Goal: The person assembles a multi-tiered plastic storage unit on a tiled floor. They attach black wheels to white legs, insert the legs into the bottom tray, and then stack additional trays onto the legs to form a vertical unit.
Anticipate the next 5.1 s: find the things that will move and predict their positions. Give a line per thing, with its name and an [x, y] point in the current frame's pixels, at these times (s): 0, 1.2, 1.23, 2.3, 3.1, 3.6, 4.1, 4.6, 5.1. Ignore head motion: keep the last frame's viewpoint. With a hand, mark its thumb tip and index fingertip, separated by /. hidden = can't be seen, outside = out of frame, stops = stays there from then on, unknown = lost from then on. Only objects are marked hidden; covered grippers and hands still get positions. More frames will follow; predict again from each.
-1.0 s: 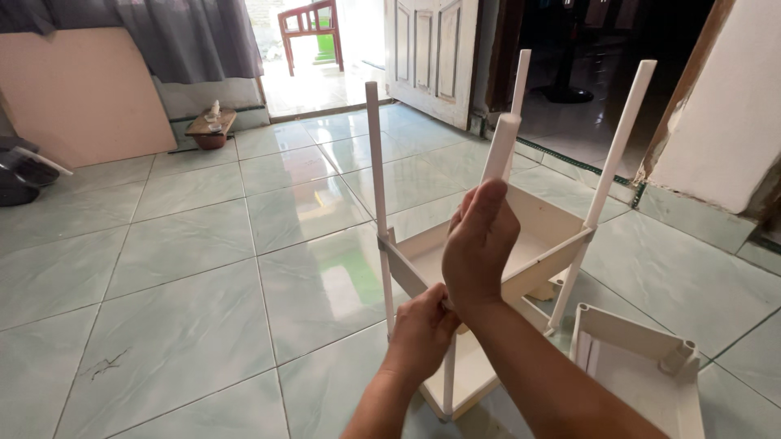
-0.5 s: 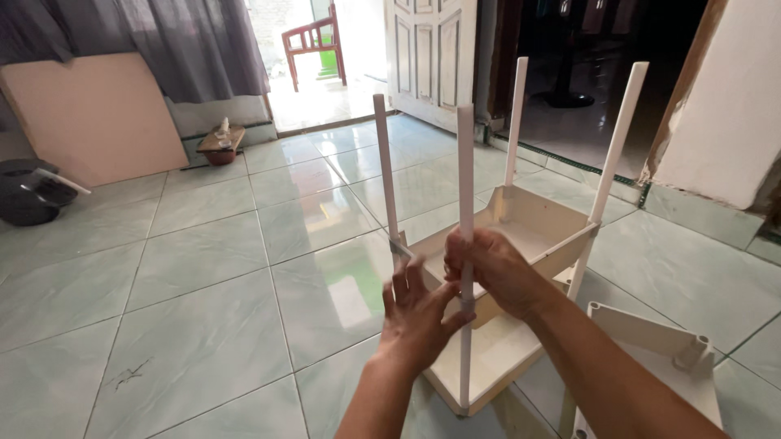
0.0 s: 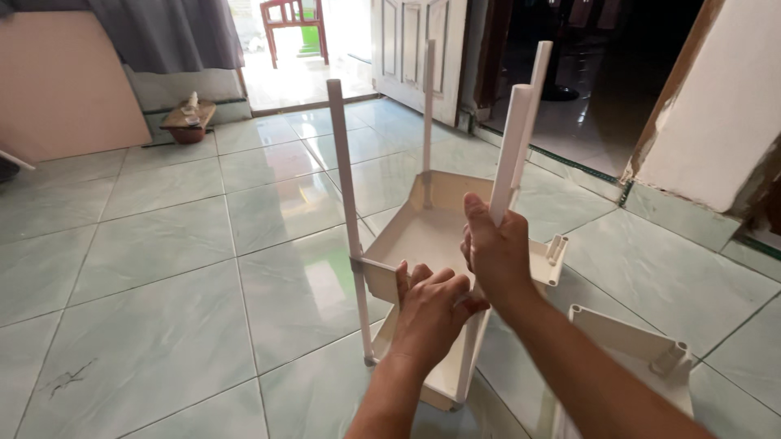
white tiered plastic storage rack: [437, 262] [416, 280] [416, 280] [442, 272] [418, 285] stops
bunch of white plastic legs: hidden [574, 391] [574, 392] [562, 223] [580, 408] [577, 400] [610, 400] [590, 409] [590, 409]
cream plastic tray: [541, 262] [541, 262] [541, 262] [541, 262] [541, 262] [541, 262] [541, 262] [559, 269] [556, 251]
left hand: [480, 300]/[465, 301] [581, 427]/[568, 404] [581, 425]/[569, 403] [464, 297]/[453, 285] [584, 390]/[574, 369] [573, 438]/[558, 401] [594, 400]/[574, 363] [576, 317]/[568, 295] [553, 286]/[553, 283]
right hand: [474, 197]/[479, 236] outside [553, 438]/outside [538, 257]/[518, 253] [595, 431]/[586, 426] [566, 409]/[558, 418] [611, 417]/[612, 420] [642, 360]/[645, 340] [639, 346]/[632, 346]

